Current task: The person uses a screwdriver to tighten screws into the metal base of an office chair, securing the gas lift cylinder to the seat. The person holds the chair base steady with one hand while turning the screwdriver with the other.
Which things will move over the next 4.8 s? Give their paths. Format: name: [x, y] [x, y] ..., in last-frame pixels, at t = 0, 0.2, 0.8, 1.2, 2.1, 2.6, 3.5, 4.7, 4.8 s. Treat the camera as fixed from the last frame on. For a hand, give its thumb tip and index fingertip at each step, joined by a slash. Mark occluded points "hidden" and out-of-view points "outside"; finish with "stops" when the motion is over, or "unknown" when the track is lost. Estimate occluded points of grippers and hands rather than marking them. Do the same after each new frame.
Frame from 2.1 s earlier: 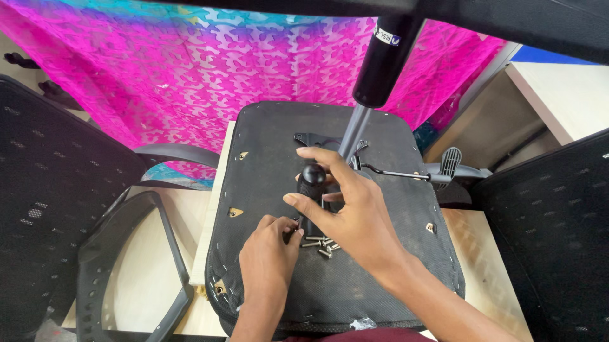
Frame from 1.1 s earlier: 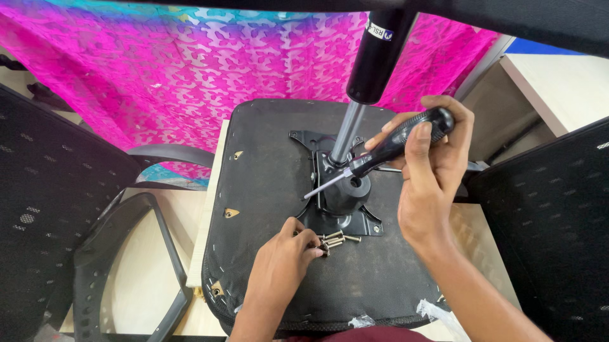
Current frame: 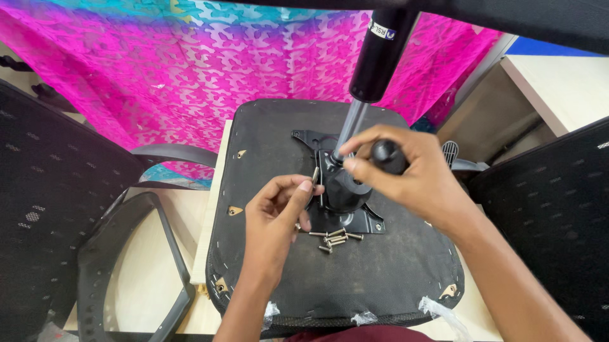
black-handled screwdriver: [385, 159] [357, 180] [384, 159] [407, 120] [407, 137] [371, 128] [414, 101] [415, 107] [415, 107]
silver screw: [315, 175] [328, 175] [347, 164] [382, 131] hidden hidden [359, 135] stops
left hand: [305, 185]/[310, 184] [322, 176]/[329, 177] [333, 164]/[347, 162] [323, 171]/[314, 165] [318, 195]/[311, 193] stops
right hand: [350, 167]/[347, 155] [333, 190]/[327, 168] [350, 168]/[349, 161] [391, 131]/[392, 129] [362, 137]/[362, 127] [355, 134]/[367, 123] [430, 70]/[449, 61] [434, 78]/[453, 76] [434, 80]/[453, 78]

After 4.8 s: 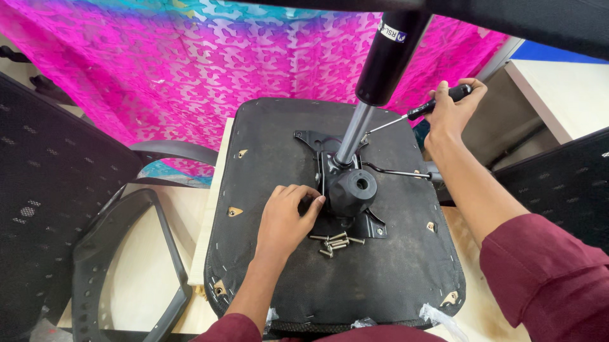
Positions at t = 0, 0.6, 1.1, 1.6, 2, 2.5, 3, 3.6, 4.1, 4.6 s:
black-handled screwdriver: [421, 110] [418, 122] [428, 112] [422, 115] [422, 123] [424, 120] [404, 98] [395, 99] stops
left hand: [323, 199]/[317, 198] [322, 199]/[316, 198] [322, 199]/[316, 198] [322, 199]/[316, 198] [322, 199]/[316, 197] [322, 200]/[316, 198] [322, 199]/[315, 198] [321, 199]/[316, 198] [322, 200]/[316, 199] [345, 210]/[316, 169]
right hand: [441, 83]/[460, 81] [440, 99]/[456, 97] [454, 88]/[471, 88] [443, 90]/[462, 90] [451, 102]/[466, 105] [448, 97]/[465, 99] [419, 72]/[431, 59] [415, 67]/[422, 50] stops

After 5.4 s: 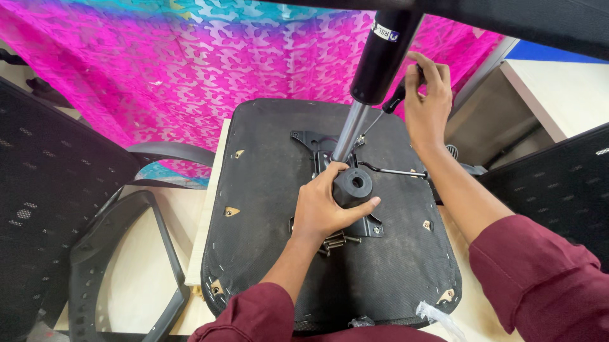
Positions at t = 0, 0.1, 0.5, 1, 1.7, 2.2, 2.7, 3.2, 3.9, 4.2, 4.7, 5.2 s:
left hand: [376, 200]/[350, 172] [376, 199]/[350, 172] [375, 200]/[349, 169] [372, 205]/[344, 167] [368, 210]/[347, 175] stops
right hand: [407, 70]/[416, 53] [412, 67]/[419, 40] [408, 66]/[414, 50] [408, 68]/[417, 50] [405, 73]/[413, 49] [411, 70]/[425, 45] [408, 66]/[416, 55] [399, 78]/[414, 58] [407, 64]/[418, 52] [411, 66]/[417, 50] [415, 69]/[422, 48] [404, 72]/[415, 62]

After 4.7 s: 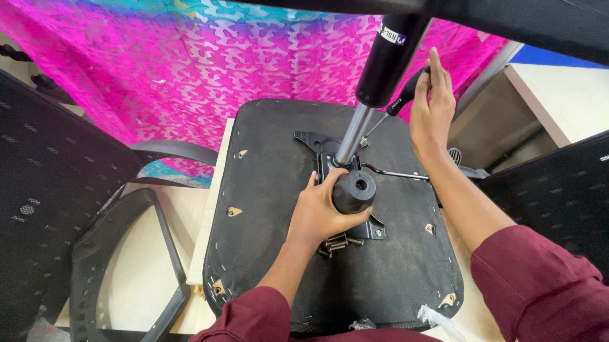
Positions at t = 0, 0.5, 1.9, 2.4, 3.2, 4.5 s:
right hand: [423, 72]/[430, 51] [412, 74]/[422, 64] [425, 69]/[432, 45] [420, 78]/[429, 62] [413, 75]/[430, 52] [417, 81]/[432, 58]

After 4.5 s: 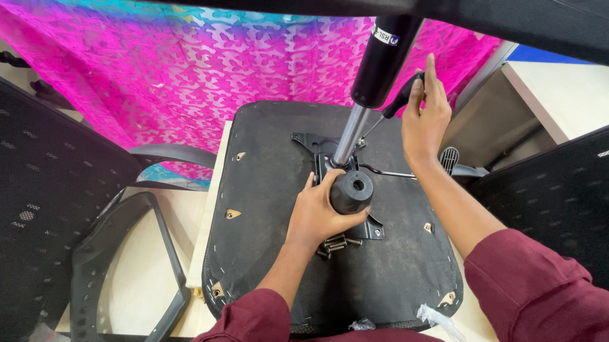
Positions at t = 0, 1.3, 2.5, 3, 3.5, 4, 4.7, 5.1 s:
right hand: [412, 81]/[427, 58] [411, 73]/[419, 54] [412, 71]/[424, 50] [404, 76]/[415, 64] [410, 68]/[417, 46] [409, 73]/[419, 54] [415, 67]/[422, 48] [409, 75]/[418, 54]

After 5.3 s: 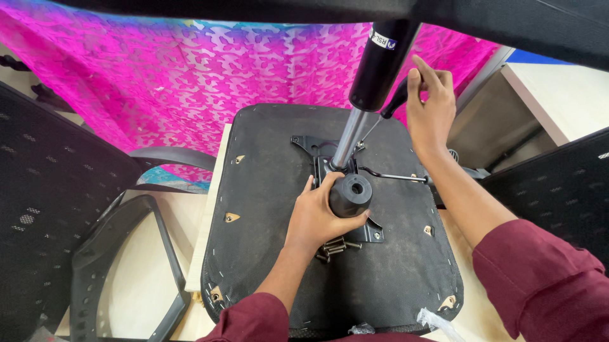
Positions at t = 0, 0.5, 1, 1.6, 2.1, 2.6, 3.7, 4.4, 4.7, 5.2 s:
right hand: [408, 74]/[416, 58] [407, 77]/[413, 58] [407, 73]/[416, 46] [407, 74]/[414, 58] [404, 75]/[411, 58] [405, 76]/[416, 51] [400, 77]/[407, 60] [399, 79]/[405, 63] [401, 77]/[407, 64] [403, 75]/[407, 48]

